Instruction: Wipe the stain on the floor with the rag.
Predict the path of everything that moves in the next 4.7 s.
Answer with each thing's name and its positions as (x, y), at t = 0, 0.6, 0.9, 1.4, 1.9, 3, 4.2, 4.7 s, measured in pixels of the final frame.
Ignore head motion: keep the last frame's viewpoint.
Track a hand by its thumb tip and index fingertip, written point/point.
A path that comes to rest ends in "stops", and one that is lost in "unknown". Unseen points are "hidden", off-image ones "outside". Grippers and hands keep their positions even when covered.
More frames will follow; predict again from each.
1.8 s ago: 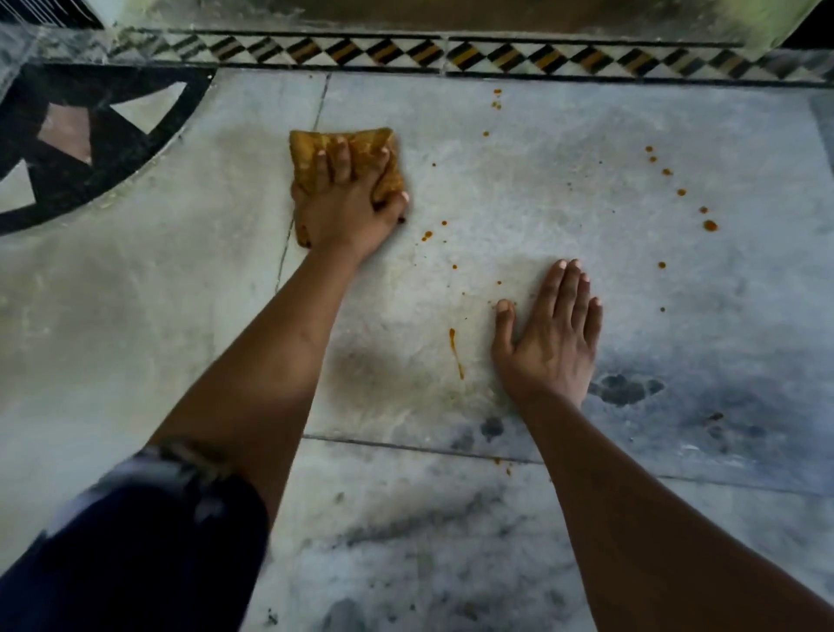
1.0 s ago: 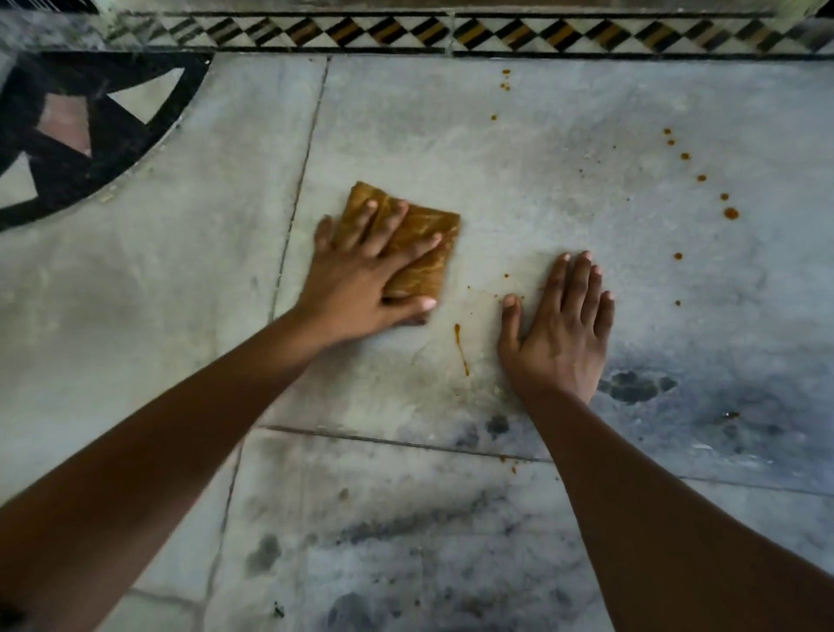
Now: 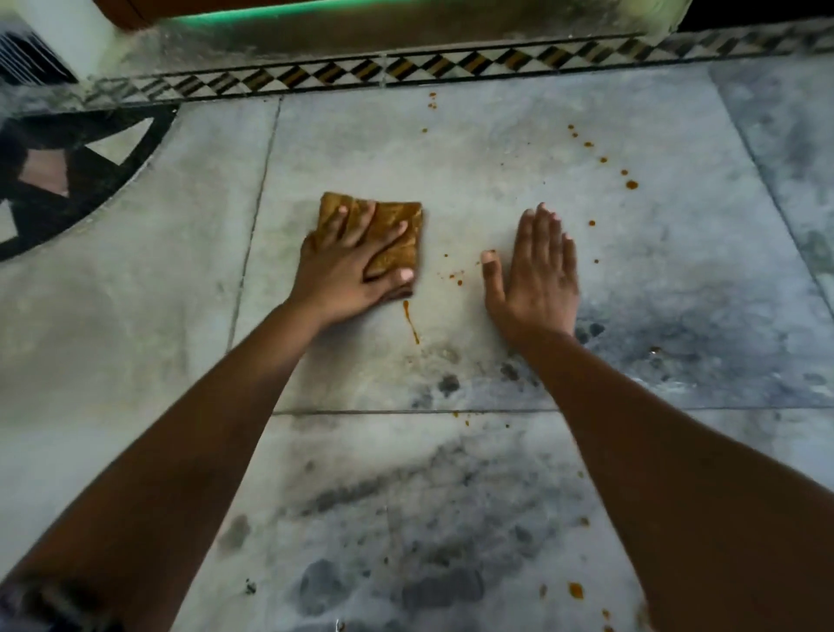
orange-brown patterned rag: (371, 242) (407, 164) (426, 103) (446, 105) (468, 118) (508, 174) (526, 150) (545, 177)
left hand: (411, 272)/(400, 218) (441, 190)/(429, 149) (473, 102)/(453, 81) (495, 112)/(478, 84) (514, 132)/(501, 94) (555, 194)/(544, 160) (559, 160)/(552, 124) (576, 202)/(576, 160)
right hand: (489, 256)/(534, 212) (492, 260)/(533, 215) (488, 260)/(533, 217) (486, 259)/(532, 214) (489, 262)/(533, 218) (640, 269)/(685, 233) (638, 270)/(689, 230) (644, 268)/(691, 229)

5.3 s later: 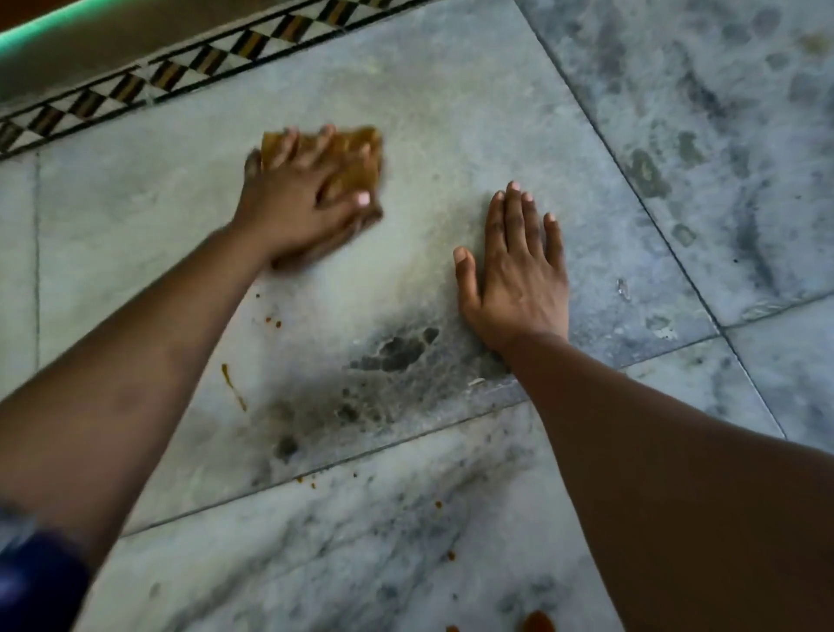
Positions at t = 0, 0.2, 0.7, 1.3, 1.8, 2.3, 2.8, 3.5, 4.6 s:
orange-brown patterned rag: (322, 185) (399, 151) (388, 198) (408, 255) (274, 275) (279, 320) (286, 321) (208, 347) (214, 398)
left hand: (371, 193)/(360, 132) (453, 174)/(443, 120) (445, 211)/(430, 155) (466, 282)/(461, 226) (331, 277)/(302, 225) (336, 322)/(310, 266) (346, 325)/(312, 274) (259, 347)/(224, 295) (281, 408)/(255, 345)
right hand: (465, 249)/(504, 189) (468, 246)/(510, 186) (486, 230)/(532, 172) (504, 297)/(539, 240) (504, 295)/(545, 236) (421, 352)/(464, 287) stops

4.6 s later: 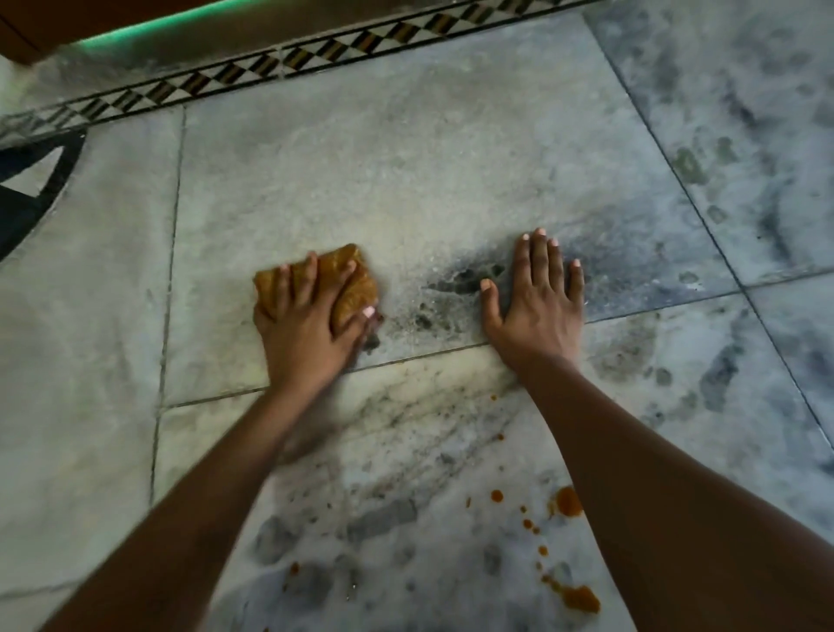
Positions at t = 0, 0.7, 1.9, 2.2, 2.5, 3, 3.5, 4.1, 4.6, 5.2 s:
orange-brown patterned rag: (317, 296) (208, 403) (225, 570) (288, 493) (277, 497) (391, 498) (486, 522) (493, 543) (500, 563) (558, 590)
left hand: (369, 310)/(350, 263) (240, 386)/(246, 356) (273, 594)/(266, 509) (347, 504)/(326, 431) (331, 505)/(313, 434) (440, 537)/(435, 454) (526, 589)/(529, 493) (509, 605)/(544, 530) outside/(535, 516) outside/(597, 546)
right hand: (490, 280)/(531, 232) (456, 344)/(485, 292) (381, 480)/(398, 411) (474, 544)/(493, 439) (613, 618)/(642, 498) (643, 550)/(690, 470) (638, 555)/(691, 469) (634, 558)/(691, 470) (670, 596)/(694, 483) (732, 580)/(777, 486)

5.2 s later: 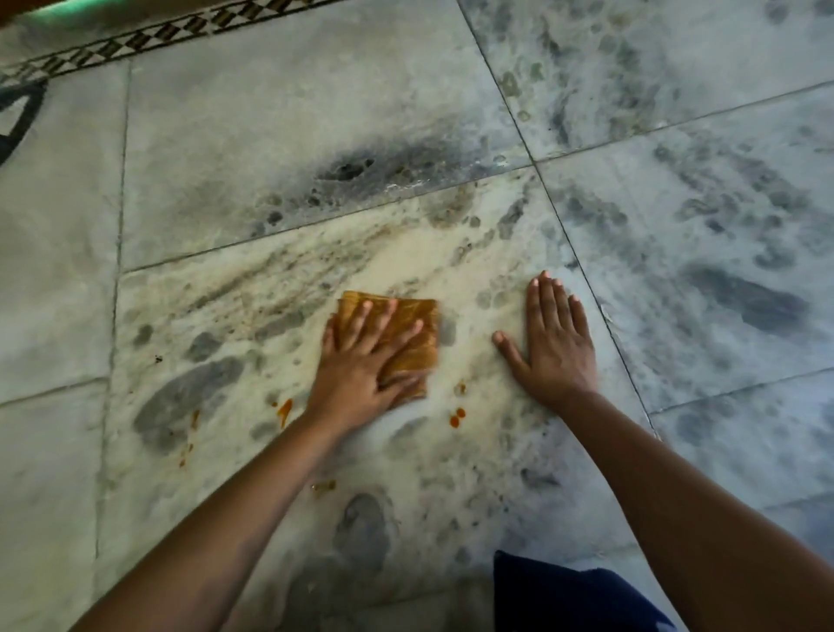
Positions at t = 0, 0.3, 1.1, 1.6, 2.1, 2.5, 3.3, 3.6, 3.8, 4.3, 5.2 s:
orange-brown patterned rag: (386, 341) (384, 277) (471, 352) (477, 360) (479, 380) (424, 369) (347, 515) (315, 496) (303, 531) (236, 567) (215, 464)
left hand: (420, 373)/(416, 319) (430, 282)/(408, 240) (499, 399)/(509, 337) (521, 399)/(530, 340) (526, 402)/(523, 347) (468, 392)/(460, 338) (383, 550)/(377, 484) (368, 503)/(344, 445) (336, 562)/(315, 495) (273, 580)/(246, 519) (255, 479)/(234, 430)
right hand: (498, 330)/(538, 279) (499, 328)/(538, 277) (570, 340)/(602, 292) (573, 341)/(605, 293) (583, 377)/(595, 328) (576, 378)/(596, 328) (451, 426)/(477, 371) (451, 425)/(479, 370) (450, 425)/(478, 370) (394, 423)/(410, 360) (369, 405)/(383, 345)

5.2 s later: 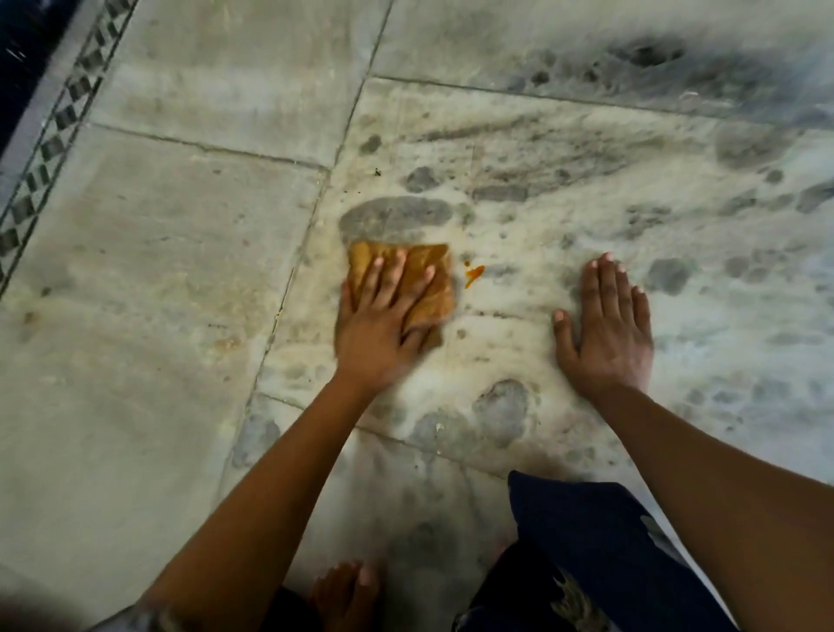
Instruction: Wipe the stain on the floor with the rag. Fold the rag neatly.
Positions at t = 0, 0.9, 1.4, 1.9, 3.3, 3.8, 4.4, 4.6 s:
orange-brown patterned rag: (400, 289) (421, 191) (403, 217) (387, 296) (426, 390) (317, 278) (334, 131) outside
left hand: (428, 320)/(425, 269) (452, 177)/(448, 161) (440, 237)/(425, 187) (413, 328)/(418, 271) (444, 427)/(450, 366) (296, 204)/(332, 252) (277, 52)/(349, 75) outside
right hand: (561, 311)/(598, 262) (562, 311)/(597, 263) (562, 312)/(599, 263) (563, 311)/(600, 262) (567, 306)/(599, 260) (524, 241)/(548, 184) (464, 99)/(485, 65) outside

